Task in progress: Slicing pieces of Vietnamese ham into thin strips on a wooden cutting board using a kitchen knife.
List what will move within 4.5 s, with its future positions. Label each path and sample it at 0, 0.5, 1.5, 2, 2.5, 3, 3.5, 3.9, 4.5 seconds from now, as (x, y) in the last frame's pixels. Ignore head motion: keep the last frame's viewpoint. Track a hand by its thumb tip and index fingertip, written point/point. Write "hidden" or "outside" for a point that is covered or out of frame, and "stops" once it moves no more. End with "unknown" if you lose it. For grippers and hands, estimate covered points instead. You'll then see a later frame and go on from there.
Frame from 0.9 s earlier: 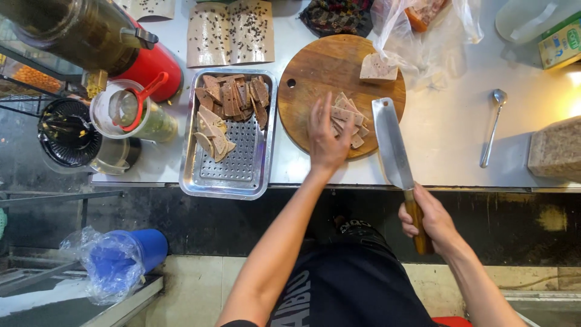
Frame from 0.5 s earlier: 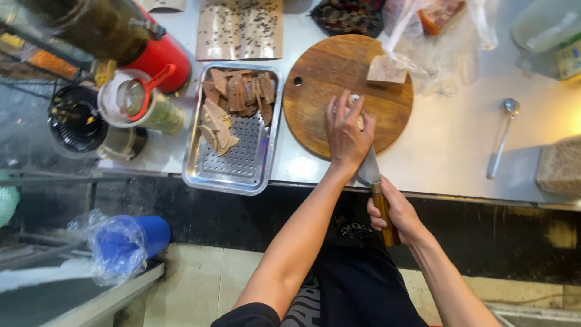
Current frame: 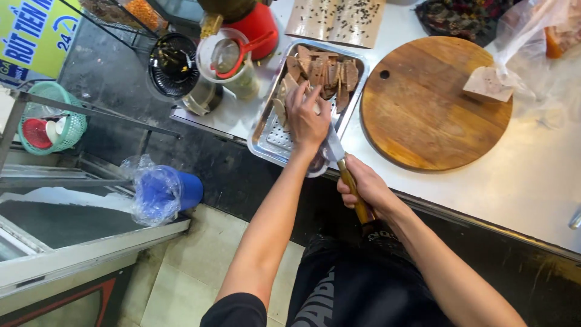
cleaver with wooden handle: (338, 156) (484, 157) (433, 134) (421, 156) (420, 140) (428, 170) (425, 165) (421, 141) (426, 160)
bunch of ham strips: (304, 102) (320, 98) stops
chunk of pale Vietnamese ham: (488, 84) (460, 102) (409, 135) (410, 129) (411, 130) (410, 136) (409, 136) (411, 134) (413, 139)
left hand: (322, 100)/(319, 86) (401, 101)/(395, 89) (412, 152)/(413, 123) (403, 147)/(404, 128) (405, 149)/(406, 128) (401, 149)/(403, 131) (402, 149)/(407, 131) (403, 152)/(407, 133) (407, 151)/(411, 132)
right hand: (352, 157)/(343, 171) (500, 186)/(473, 192) (441, 187)/(453, 161) (432, 200)/(439, 182) (433, 182)/(439, 166) (441, 221)/(446, 203) (440, 214)/(444, 196) (435, 184)/(438, 171) (438, 206)/(442, 191)

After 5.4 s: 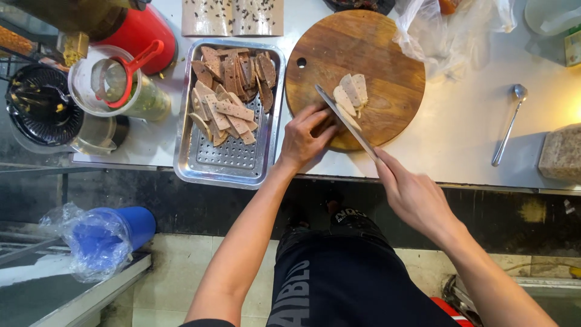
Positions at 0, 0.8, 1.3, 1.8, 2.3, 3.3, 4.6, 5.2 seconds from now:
cleaver with wooden handle: (352, 127) (351, 134) (354, 142) (347, 126) (348, 133) (347, 107) (356, 153) (266, 169)
bunch of pale rounded ham slices: (351, 94) (351, 94) (351, 94) (351, 94) (351, 94) (351, 94) (335, 89) (194, 125)
left hand: (335, 129)/(330, 111) (331, 128)/(327, 110) (331, 130)/(326, 113) (330, 131)/(326, 112) (329, 129)/(325, 113) (329, 123)/(323, 107) (362, 100)/(334, 67) (225, 111)/(213, 98)
right hand: (381, 168)/(379, 151) (381, 173)/(376, 156) (382, 181)/(377, 165) (375, 161)/(369, 147) (375, 170)/(370, 158) (372, 141)/(363, 132) (369, 164)/(356, 168) (286, 166)/(283, 180)

